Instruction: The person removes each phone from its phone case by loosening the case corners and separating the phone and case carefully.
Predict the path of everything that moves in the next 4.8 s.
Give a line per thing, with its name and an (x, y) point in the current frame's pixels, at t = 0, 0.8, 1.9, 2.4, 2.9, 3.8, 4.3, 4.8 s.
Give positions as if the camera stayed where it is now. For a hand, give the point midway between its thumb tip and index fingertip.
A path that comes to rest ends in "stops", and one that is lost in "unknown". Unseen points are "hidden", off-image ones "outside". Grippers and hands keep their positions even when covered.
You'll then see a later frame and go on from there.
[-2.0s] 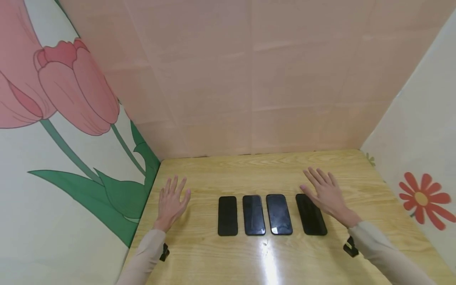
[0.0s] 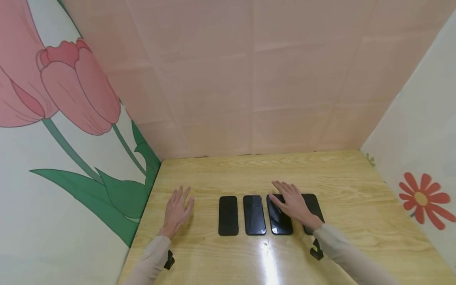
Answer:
left hand: (199, 193) (203, 196) (212, 198) (218, 201) (223, 203) (230, 207) stops
right hand: (280, 190) (265, 196) (250, 202) (243, 206) (241, 206) (238, 205) (236, 202) (235, 201)

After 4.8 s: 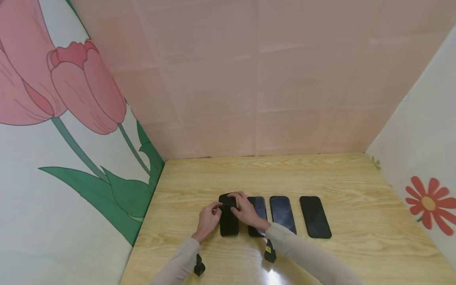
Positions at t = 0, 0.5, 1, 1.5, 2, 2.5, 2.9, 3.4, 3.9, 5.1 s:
black smartphone: (229, 215) (232, 211) (232, 207) (235, 204) (236, 201) (240, 197) (245, 197) (246, 196) (245, 197) (242, 197)
black phone case: (229, 215) (232, 211) (232, 207) (235, 204) (236, 201) (240, 197) (245, 197) (246, 196) (245, 197) (242, 197)
left hand: (229, 207) (230, 204) (233, 197) (238, 198) (240, 196) (245, 193) (250, 195) (249, 194) (248, 194) (245, 194)
right hand: (238, 202) (243, 199) (245, 195) (250, 192) (251, 188) (253, 178) (258, 179) (260, 178) (260, 180) (256, 180)

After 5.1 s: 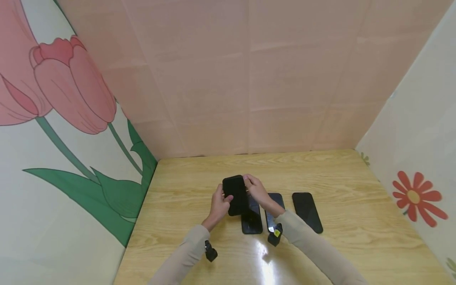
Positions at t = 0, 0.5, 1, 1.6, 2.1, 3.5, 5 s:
black smartphone: (236, 195) (235, 194) (231, 186) (233, 185) (234, 185) (230, 186) (229, 186)
black phone case: (236, 195) (235, 194) (231, 186) (233, 185) (234, 185) (230, 186) (229, 186)
left hand: (239, 192) (239, 190) (235, 183) (237, 182) (238, 182) (233, 182) (231, 183)
right hand: (250, 178) (251, 180) (250, 186) (253, 188) (257, 189) (251, 190) (248, 191)

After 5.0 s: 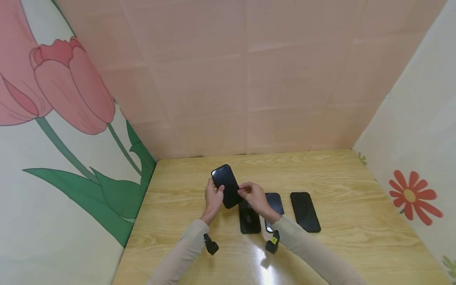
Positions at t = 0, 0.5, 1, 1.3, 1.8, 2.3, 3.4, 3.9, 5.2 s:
black smartphone: (227, 186) (227, 186) (228, 187) (228, 188) (229, 190) (230, 191) (232, 194) (234, 193) (243, 181)
black phone case: (227, 186) (227, 186) (228, 187) (228, 188) (229, 190) (230, 191) (232, 194) (234, 194) (228, 200)
right hand: (247, 190) (246, 190) (247, 190) (247, 191) (248, 193) (250, 193) (250, 196) (253, 194) (258, 180)

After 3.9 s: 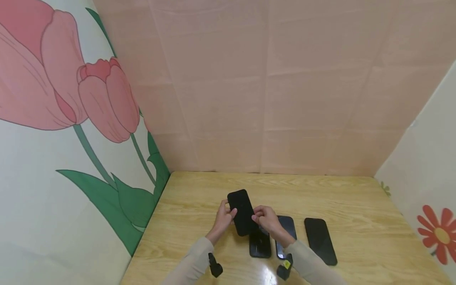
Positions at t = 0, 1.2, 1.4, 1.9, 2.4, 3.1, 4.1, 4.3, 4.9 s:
black smartphone: (242, 212) (253, 200) (254, 197) (256, 194) stops
black phone case: (242, 213) (235, 218) (235, 219) (234, 220) (235, 221) (235, 222) (235, 226) stops
left hand: (243, 205) (236, 209) (235, 210) (234, 210) (235, 210) (236, 211) (236, 215) stops
right hand: (261, 216) (268, 201) (269, 200) (271, 198) (272, 198) (273, 199) (274, 199) (274, 198) (269, 205)

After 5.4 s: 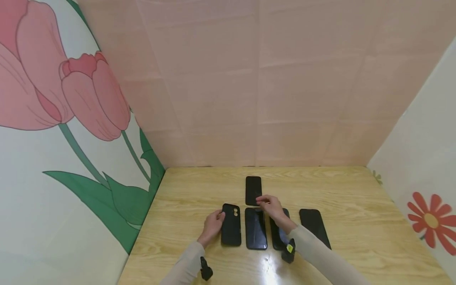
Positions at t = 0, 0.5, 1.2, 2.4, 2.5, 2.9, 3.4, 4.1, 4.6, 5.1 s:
left hand: (232, 211) (229, 212) (235, 213) (244, 215) (244, 215) (244, 215) (246, 217) stops
right hand: (267, 202) (268, 204) (269, 207) (268, 218) (268, 219) (268, 219) (269, 218) (269, 211) (269, 207) (269, 207)

